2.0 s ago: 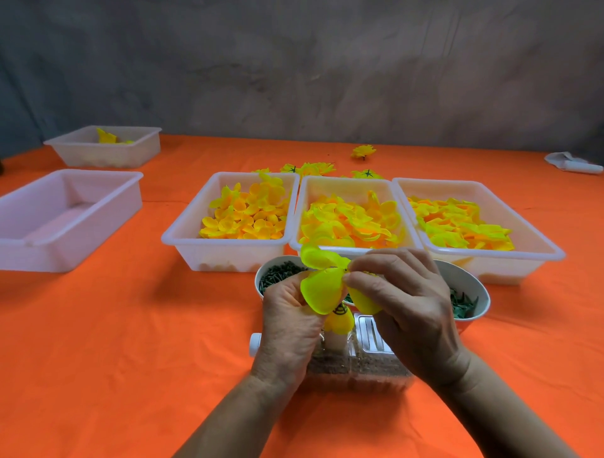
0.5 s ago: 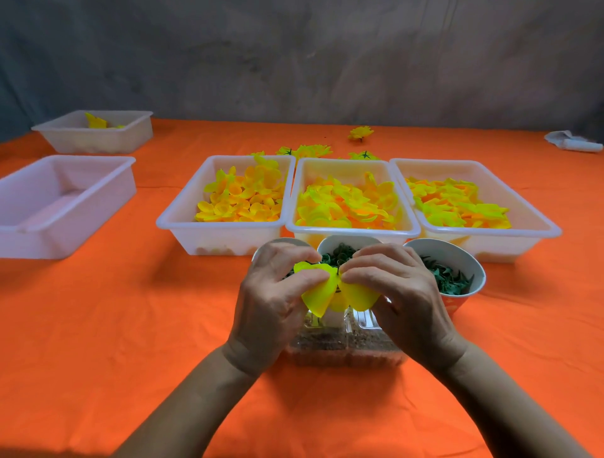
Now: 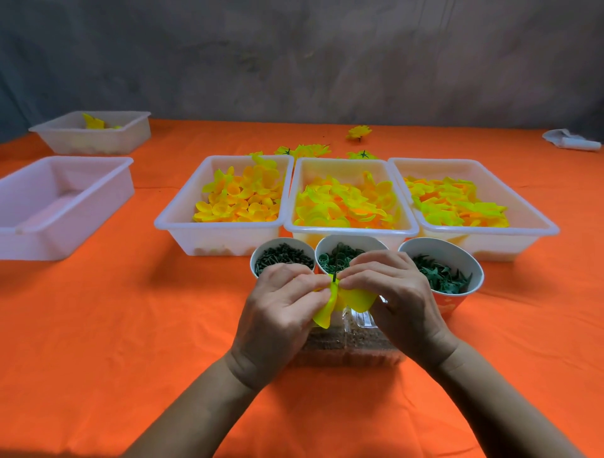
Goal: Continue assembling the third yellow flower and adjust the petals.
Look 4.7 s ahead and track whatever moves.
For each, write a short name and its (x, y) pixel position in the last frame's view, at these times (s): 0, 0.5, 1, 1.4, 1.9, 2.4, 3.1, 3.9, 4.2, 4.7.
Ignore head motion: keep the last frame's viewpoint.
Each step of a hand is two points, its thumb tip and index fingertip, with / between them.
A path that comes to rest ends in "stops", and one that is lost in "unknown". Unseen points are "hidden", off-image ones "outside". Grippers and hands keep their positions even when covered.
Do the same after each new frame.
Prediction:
yellow rounded petal layer: (338, 297) (334, 294) (339, 292) (351, 281) (345, 279) (349, 283) (339, 304) stops
yellow rounded petal layer: hidden hidden hidden hidden hidden (376, 182) (337, 209) (335, 222) (342, 216) (330, 242)
left hand: (322, 287)/(323, 289) (341, 274)/(336, 263) (347, 281)/(340, 283) (341, 283)/(336, 278) (341, 282)/(335, 284) (344, 281)/(338, 278) (292, 211)/(302, 172) (338, 206)/(326, 185) (346, 201)/(335, 184) (331, 233)/(324, 219)
right hand: (358, 285)/(343, 284) (347, 282)/(336, 275) (336, 296)/(333, 290) (362, 206)/(354, 200) (363, 193)/(349, 191) (386, 176)/(394, 166) (353, 197)/(348, 181) (346, 224)/(331, 199) (346, 213)/(336, 194) (332, 239)/(326, 224)

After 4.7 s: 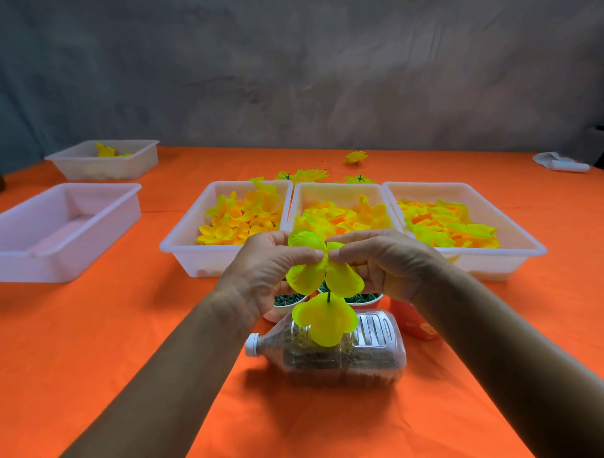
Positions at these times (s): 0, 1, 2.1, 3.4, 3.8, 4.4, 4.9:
yellow rounded petal layer: (324, 263) (325, 277) (330, 294) (329, 300) stops
left hand: (324, 256)/(318, 242) (328, 273)/(326, 254) (322, 283)/(322, 271) (322, 293)/(319, 272) stops
right hand: (325, 261)/(319, 247) (329, 273)/(318, 253) (330, 285)/(323, 263) (329, 293)/(322, 268) (331, 298)/(326, 274) (330, 298)/(327, 274) (331, 294)/(332, 271)

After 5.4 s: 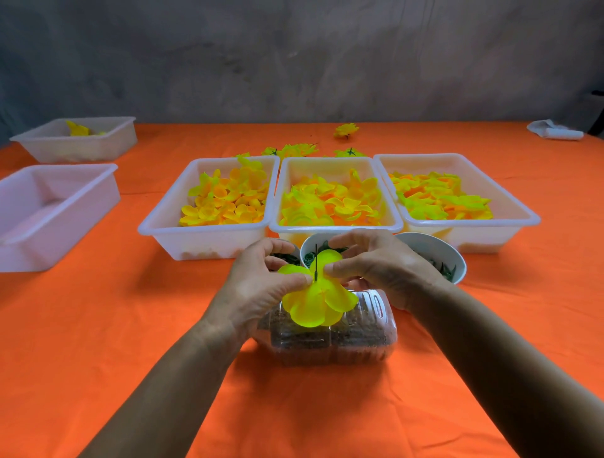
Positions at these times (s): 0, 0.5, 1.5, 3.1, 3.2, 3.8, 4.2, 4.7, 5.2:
yellow rounded petal layer: (317, 286) (318, 289) (317, 300) hidden (317, 302) stops
yellow pointed petal layer: hidden hidden hidden hidden hidden hidden (425, 182) (443, 171) (391, 183)
left hand: (311, 278)/(302, 250) (325, 280)/(322, 267) (321, 280)/(322, 274) unknown
right hand: (321, 270)/(324, 245) (333, 279)/(335, 254) (321, 273)/(312, 270) (437, 200)/(435, 186) (443, 210)/(431, 191) (434, 216)/(432, 216) (441, 201)/(437, 206) (433, 180)/(441, 180) (387, 193)/(381, 187)

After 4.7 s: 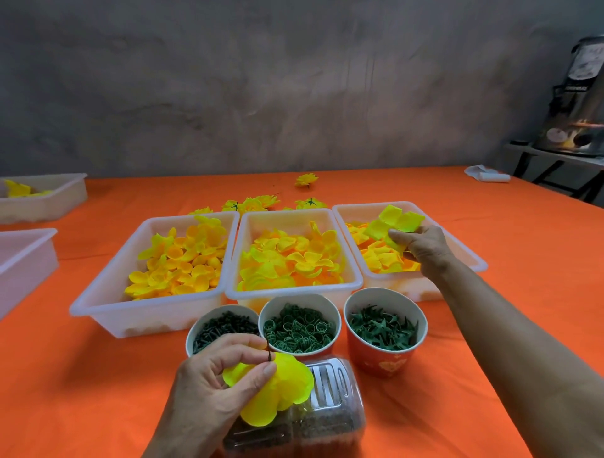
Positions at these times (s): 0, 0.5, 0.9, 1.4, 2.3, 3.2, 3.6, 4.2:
yellow rounded petal layer: (275, 385) (264, 392) (256, 418) stops
yellow pointed petal layer: (394, 225) (344, 246) (292, 276) (270, 273) (280, 304) (267, 319) (268, 322) (268, 330)
left hand: (275, 376)/(278, 369) (277, 379)/(277, 354) (267, 282)/(263, 263) (262, 275)/(256, 269) (240, 311)/(251, 288) (265, 325)/(268, 323) (264, 328)/(266, 317) (264, 327)/(266, 324)
right hand: (386, 234)/(393, 233) (341, 256)/(335, 249) (291, 290)/(279, 280) (277, 274)/(273, 276) (286, 311)/(290, 273) (269, 326)/(272, 296) (271, 322)/(275, 318) (264, 328)/(266, 298)

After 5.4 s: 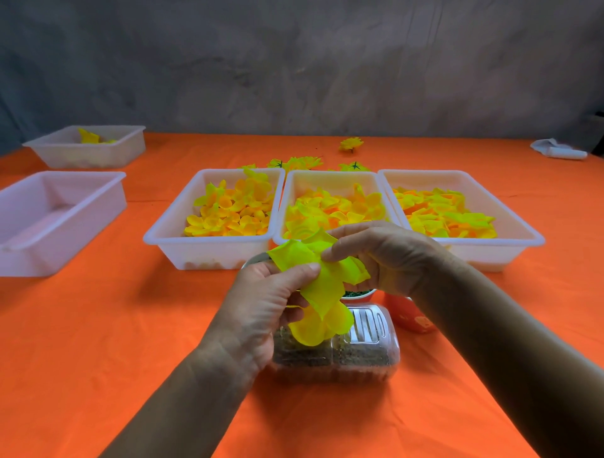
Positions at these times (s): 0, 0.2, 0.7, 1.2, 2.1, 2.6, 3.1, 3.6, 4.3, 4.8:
yellow pointed petal layer: (319, 268) (319, 265) (318, 262) (321, 267) (321, 273) (321, 277) (322, 293) (317, 290) (319, 292) (319, 296)
left hand: (317, 265)/(318, 264) (316, 266)/(317, 265) (324, 266)/(325, 253) (321, 260)/(323, 256) (313, 258)/(312, 256) (312, 276)/(305, 265) (314, 274)/(309, 274) (315, 283)/(309, 282) (317, 290)/(310, 279) (314, 290)/(313, 278)
right hand: (318, 259)/(312, 237) (319, 261)/(311, 237) (320, 262)/(314, 234) (320, 258)/(322, 243) (320, 268)/(312, 250) (326, 269)/(319, 254) (327, 292)/(324, 271) (320, 287)/(322, 267) (319, 289)/(317, 267) (321, 293)/(312, 276)

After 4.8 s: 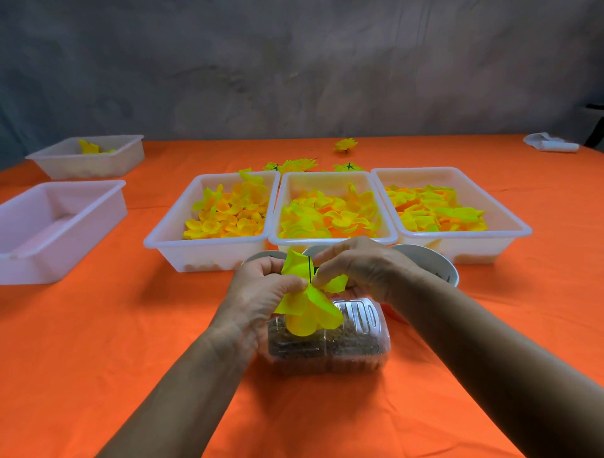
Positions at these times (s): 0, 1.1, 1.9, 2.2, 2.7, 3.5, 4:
yellow pointed petal layer: (311, 290) (312, 295) (314, 302) (314, 306) stops
left hand: (306, 284)/(304, 273) (305, 288)/(306, 280) (307, 286)/(313, 276) (326, 288)/(317, 289) (321, 293)/(316, 298) (321, 294)/(317, 297) (331, 292)/(316, 298)
right hand: (312, 287)/(304, 271) (312, 289)/(312, 269) (311, 290)/(314, 271) (314, 292)/(316, 271) (350, 249)/(349, 239) (450, 224)/(449, 223) (451, 212)/(458, 207)

